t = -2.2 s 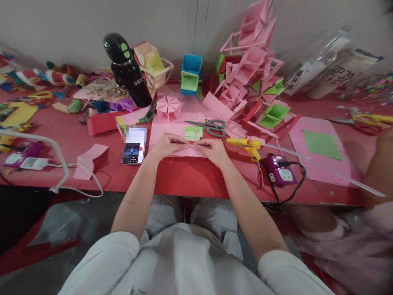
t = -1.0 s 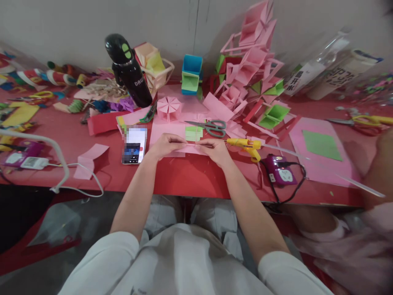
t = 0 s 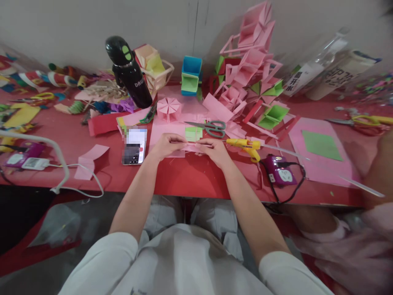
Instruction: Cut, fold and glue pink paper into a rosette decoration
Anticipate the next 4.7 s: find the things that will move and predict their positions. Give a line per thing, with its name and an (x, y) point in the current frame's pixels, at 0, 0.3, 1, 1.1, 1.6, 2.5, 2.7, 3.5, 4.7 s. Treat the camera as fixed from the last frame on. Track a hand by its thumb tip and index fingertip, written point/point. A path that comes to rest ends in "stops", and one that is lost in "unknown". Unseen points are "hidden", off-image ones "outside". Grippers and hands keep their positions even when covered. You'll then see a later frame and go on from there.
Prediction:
folded pink paper strip: (192, 147) (192, 148) (192, 150) (192, 150) (198, 151) (197, 156) (196, 157) (192, 155) (192, 157)
left hand: (188, 146)/(186, 144) (190, 147)/(187, 145) (191, 150)/(188, 148) (192, 152)/(191, 149) (201, 151)/(196, 148) (196, 154)/(195, 154) (193, 154)/(193, 151) (186, 146)/(186, 145) (188, 151)/(186, 151)

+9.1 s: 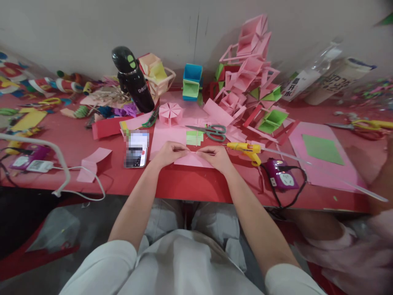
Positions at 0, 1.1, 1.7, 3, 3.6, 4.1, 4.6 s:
left hand: (190, 154)/(190, 152) (189, 153)/(188, 151) (189, 151)/(189, 151) (180, 148)/(178, 148) (182, 149)/(180, 149) stops

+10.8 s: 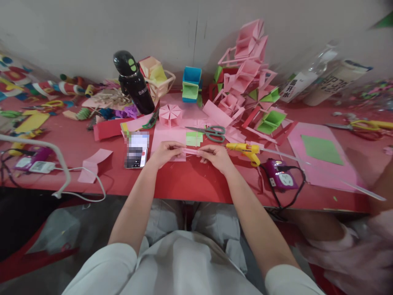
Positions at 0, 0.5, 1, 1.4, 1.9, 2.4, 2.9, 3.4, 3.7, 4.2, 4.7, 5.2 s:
folded pink paper strip: (191, 152) (191, 152) (191, 152) (192, 151) (199, 149) (198, 166) (194, 166) stops
left hand: (185, 150)/(185, 147) (185, 152)/(185, 149) (184, 150)/(184, 148) (184, 151)/(184, 148) (192, 158)/(190, 153) (196, 172)/(193, 168) (193, 165)/(193, 162) (192, 164)/(193, 160) (193, 166)/(196, 160) (194, 166)/(198, 156) (195, 171)/(200, 157) (191, 170)/(196, 161)
right hand: (198, 153)/(198, 152) (198, 154)/(198, 153) (198, 154)/(198, 152) (198, 154)/(198, 152) (207, 143)/(205, 144) (198, 155)/(198, 157) (192, 156)/(195, 159) (196, 157)/(196, 152) (197, 157)/(196, 152) (200, 163)/(196, 160) (199, 166)/(196, 162) (198, 167)/(195, 167)

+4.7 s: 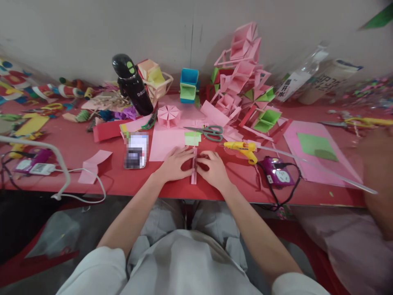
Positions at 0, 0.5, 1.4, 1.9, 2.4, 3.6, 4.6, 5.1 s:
folded pink paper strip: (194, 166) (192, 166) (193, 168) (193, 157) (193, 152) (193, 150) (194, 160) (194, 164)
left hand: (194, 170)/(198, 156) (190, 168)/(194, 160) (186, 164)/(191, 163) (189, 153)/(191, 153) (186, 148)/(187, 146) (186, 148)/(184, 147) (188, 155)/(190, 155) (191, 160)/(192, 161)
right hand: (197, 165)/(195, 161) (197, 166)/(194, 165) (198, 163)/(196, 164) (198, 153)/(197, 154) (199, 150)/(198, 149) (202, 147)/(203, 147) (200, 156)/(199, 154) (194, 159)/(194, 160)

